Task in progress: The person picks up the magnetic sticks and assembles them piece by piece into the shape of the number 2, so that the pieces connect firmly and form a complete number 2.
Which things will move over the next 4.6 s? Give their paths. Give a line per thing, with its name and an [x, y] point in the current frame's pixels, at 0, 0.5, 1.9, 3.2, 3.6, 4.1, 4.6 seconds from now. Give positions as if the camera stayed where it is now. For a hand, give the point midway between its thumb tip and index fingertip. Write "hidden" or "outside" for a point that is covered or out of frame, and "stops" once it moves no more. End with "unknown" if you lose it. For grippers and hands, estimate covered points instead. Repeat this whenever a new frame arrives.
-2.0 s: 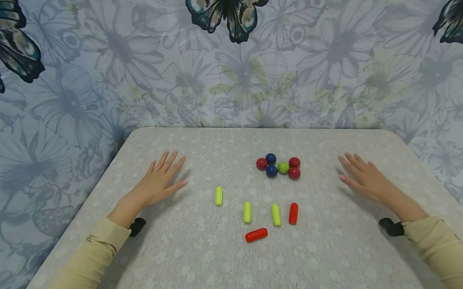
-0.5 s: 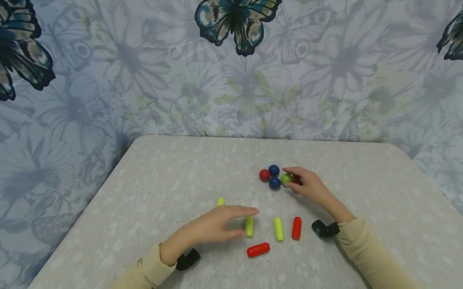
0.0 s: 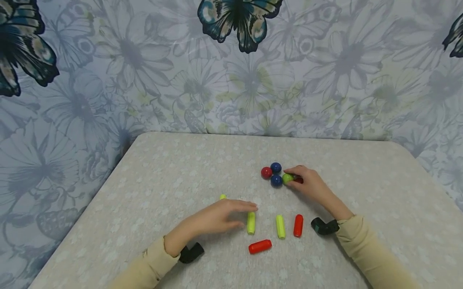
green magnetic ball: [288, 178] [290, 180] [278, 201] [285, 201] stops
yellow-green magnetic stick: [251, 222] [253, 223] [262, 199] [268, 203] [270, 201] [270, 199] [270, 197]
red magnetic ball: [266, 173] [266, 173] [266, 173] [267, 170] [262, 171] [249, 182] [250, 191]
left hand: [244, 217] [245, 221] [253, 199] [264, 170] [258, 173] [245, 184] [245, 192]
right hand: [280, 178] [282, 179] [263, 199] [267, 203] [268, 203] [268, 199] [269, 198]

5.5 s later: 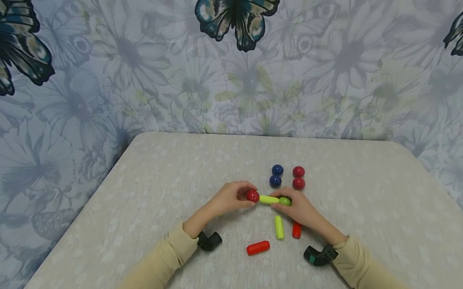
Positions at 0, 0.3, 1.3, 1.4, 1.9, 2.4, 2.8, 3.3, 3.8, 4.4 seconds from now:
green magnetic ball: [285, 201] [285, 201] [285, 201] [285, 201] [282, 204] [277, 199] [272, 195] [268, 192] stops
yellow-green magnetic stick: [269, 200] [269, 200] [269, 200] [269, 200] [266, 203] [262, 195] [257, 193] [252, 191] stops
red magnetic ball: [252, 196] [252, 199] [252, 198] [252, 198] [248, 201] [246, 191] [241, 190] [237, 190] stops
red magnetic stick: [258, 248] [258, 248] [261, 245] [261, 245] [257, 228] [262, 214] [266, 212] [266, 209] stops
left hand: [250, 198] [241, 190] [259, 246] [259, 248] [253, 231] [256, 211] [260, 209] [261, 206] [260, 203] [260, 200]
right hand: [265, 202] [264, 202] [264, 201] [264, 201] [268, 204] [267, 199] [264, 195] [261, 192] [261, 190] [271, 183]

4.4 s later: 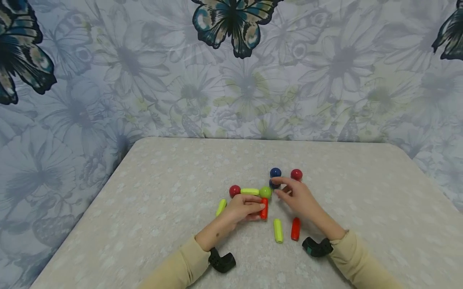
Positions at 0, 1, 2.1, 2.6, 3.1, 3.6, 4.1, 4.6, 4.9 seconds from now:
green magnetic ball: [265, 193] [262, 185] [260, 178] stops
yellow-green magnetic stick: [250, 192] [247, 185] [246, 179] stops
red magnetic ball: [235, 191] [232, 185] [231, 182] stops
red magnetic stick: [264, 209] [262, 200] [261, 192] stops
red magnetic ball: hidden [294, 189] [262, 208] stops
yellow-green magnetic stick: [221, 207] [221, 207] [221, 207] [221, 207] [221, 206] [237, 207] [247, 208] stops
left hand: [258, 203] [255, 195] [254, 188] [256, 188] [220, 199] [234, 210] [245, 210] stops
right hand: [268, 185] [286, 189] [259, 204] [257, 199] [258, 200] [258, 200] [258, 200] [260, 198] [263, 198]

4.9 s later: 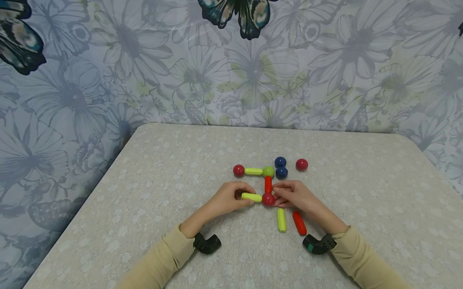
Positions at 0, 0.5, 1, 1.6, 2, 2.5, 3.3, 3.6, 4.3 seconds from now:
blue magnetic ball: [281, 173] [281, 172] [280, 172] [281, 174] [281, 174] [282, 173] [259, 179] [235, 191] [232, 192]
left hand: [249, 199] [250, 196] [252, 192] [242, 197] [240, 197] [238, 194] [225, 172] [231, 165] [235, 168]
right hand: [268, 189] [280, 171] [275, 172] [278, 173] [277, 174] [279, 173] [255, 179] [230, 190] [227, 192]

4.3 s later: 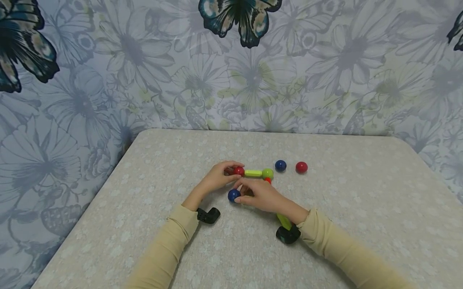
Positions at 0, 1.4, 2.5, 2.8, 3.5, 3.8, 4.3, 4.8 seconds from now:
yellow-green magnetic stick: [284, 221] [284, 221] [284, 221] [284, 221] [284, 221] [284, 221] [288, 227] [292, 234]
left hand: [237, 171] [237, 171] [237, 171] [237, 171] [261, 216] [282, 225] [278, 229] [283, 238]
right hand: [229, 195] [235, 190] [258, 197] [261, 202] stops

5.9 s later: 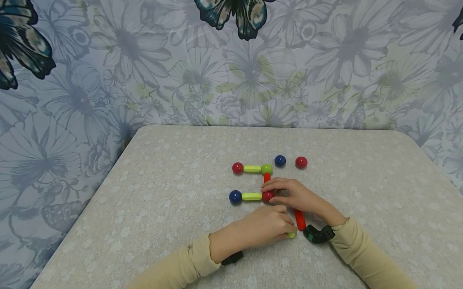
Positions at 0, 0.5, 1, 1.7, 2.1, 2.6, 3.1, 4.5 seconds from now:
yellow-green magnetic stick: [291, 234] [293, 234] [278, 225] [233, 218] [234, 212] [235, 210] stops
red magnetic ball: [301, 162] [301, 162] [301, 162] [301, 162] [301, 162] [301, 162] [301, 163] [237, 226]
left hand: [287, 235] [289, 233] [276, 222] [229, 207] [229, 195] stops
right hand: [261, 196] [261, 196] [261, 196] [260, 196] [260, 196] [268, 189] [294, 161] [231, 225]

